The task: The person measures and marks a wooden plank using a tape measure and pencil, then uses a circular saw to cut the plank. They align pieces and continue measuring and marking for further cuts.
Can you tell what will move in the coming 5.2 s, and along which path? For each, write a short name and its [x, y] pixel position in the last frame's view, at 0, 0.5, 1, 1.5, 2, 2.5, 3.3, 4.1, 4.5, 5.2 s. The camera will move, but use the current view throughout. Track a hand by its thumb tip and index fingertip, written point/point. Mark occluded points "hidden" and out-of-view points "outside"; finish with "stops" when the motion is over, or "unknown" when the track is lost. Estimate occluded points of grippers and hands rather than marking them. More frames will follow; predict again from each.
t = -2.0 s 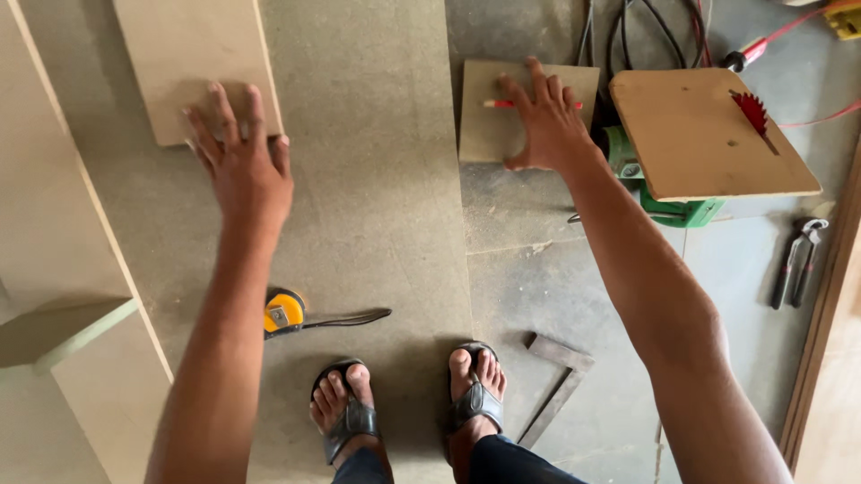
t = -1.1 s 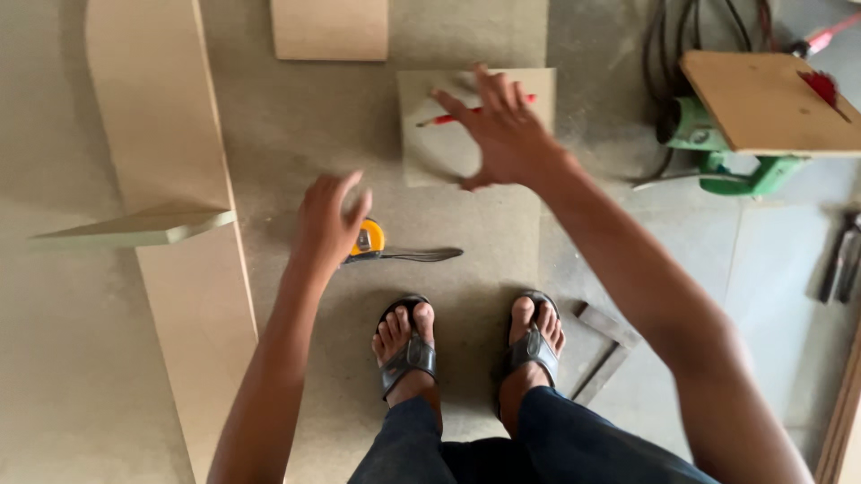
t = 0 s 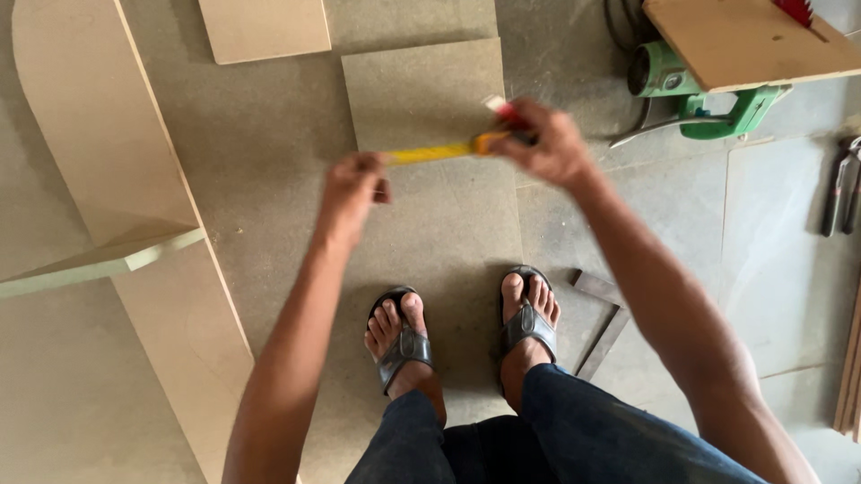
small rectangular MDF board: [425, 102] [425, 102] [421, 75] [403, 65] [419, 77] [384, 129] stops
red pencil: [514, 118] [518, 115] [570, 106] [531, 105] [561, 112] [472, 155] [464, 149] [455, 129] [520, 106] [501, 96]
orange and black tape measure: [495, 141] [506, 148] [545, 155] [511, 162] [532, 156] [463, 175] [455, 175] [447, 167] [497, 142] [480, 133]
left hand: [383, 159]/[388, 165] [355, 148]/[349, 161] [396, 148]/[356, 121] [400, 135]/[374, 108] [399, 154]/[359, 128] [376, 189]/[366, 172] [336, 199]/[333, 196] [327, 189]/[329, 201] [324, 192]/[324, 199] [326, 193]/[318, 199]
right hand: [493, 142]/[500, 129] [516, 143]/[507, 111] [569, 147]/[517, 89] [538, 156]/[470, 88] [554, 156]/[505, 92] [461, 173]/[456, 166] [443, 183]/[462, 151] [438, 161]/[462, 140] [493, 135]/[514, 117] [484, 103]/[500, 105]

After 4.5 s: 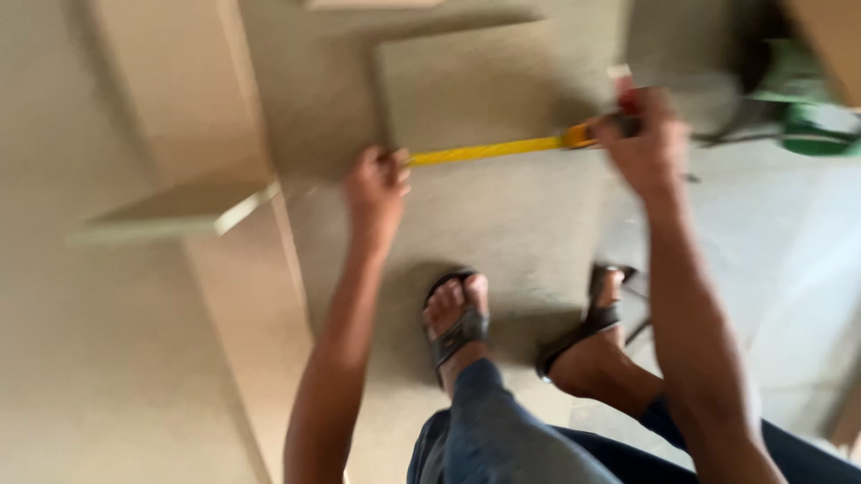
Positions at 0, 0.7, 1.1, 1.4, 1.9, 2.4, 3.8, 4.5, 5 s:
red pencil: [627, 97] [610, 82] [640, 95] [563, 91] [544, 151] [541, 147] [540, 147] [551, 145] [553, 150]
orange and black tape measure: [592, 132] [578, 119] [580, 112] [593, 116] [589, 113] [588, 115] [586, 117] [592, 108] [596, 110]
right hand: [587, 123]/[615, 107] [588, 86]/[606, 92] [644, 63]/[645, 39] [531, 116]/[522, 111] [506, 145]/[506, 144] [505, 150]/[509, 148] [502, 147]/[509, 149] [514, 144]/[517, 141] [515, 146]/[518, 143]

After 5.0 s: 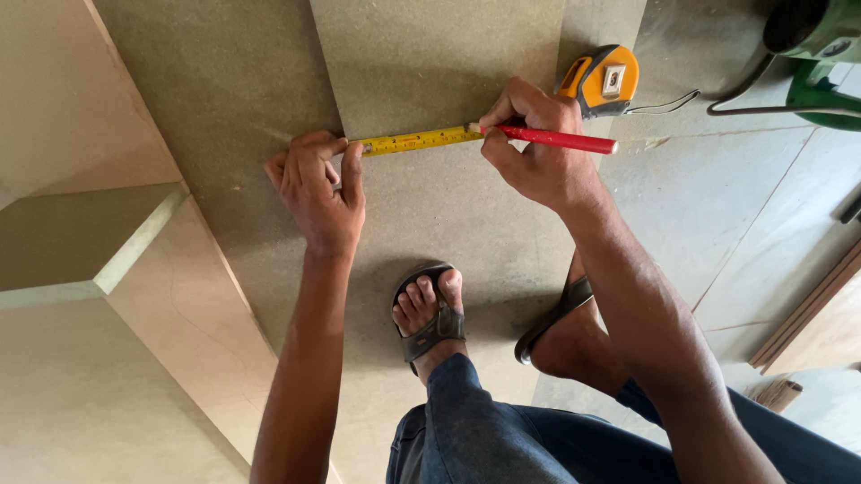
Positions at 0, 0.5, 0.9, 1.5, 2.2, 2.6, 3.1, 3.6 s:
red pencil: [545, 137] [545, 136] [546, 137] [540, 131] [606, 113] [571, 178] [582, 70] [575, 62]
orange and black tape measure: [601, 82] [600, 80] [599, 83] [596, 83] [579, 96] [549, 163] [557, 42] [553, 25]
left hand: [361, 143]/[341, 149] [359, 143]/[339, 149] [361, 145]/[341, 150] [358, 141]/[340, 147] [347, 145]/[333, 153] [316, 208]/[309, 223] [283, 59]/[273, 98] [279, 49]/[267, 81]
right hand: [496, 130]/[500, 127] [493, 128]/[498, 126] [496, 129]/[498, 129] [495, 124]/[497, 122] [542, 141]/[588, 56] [525, 192]/[556, 130] [527, 77]/[578, 9] [529, 63]/outside

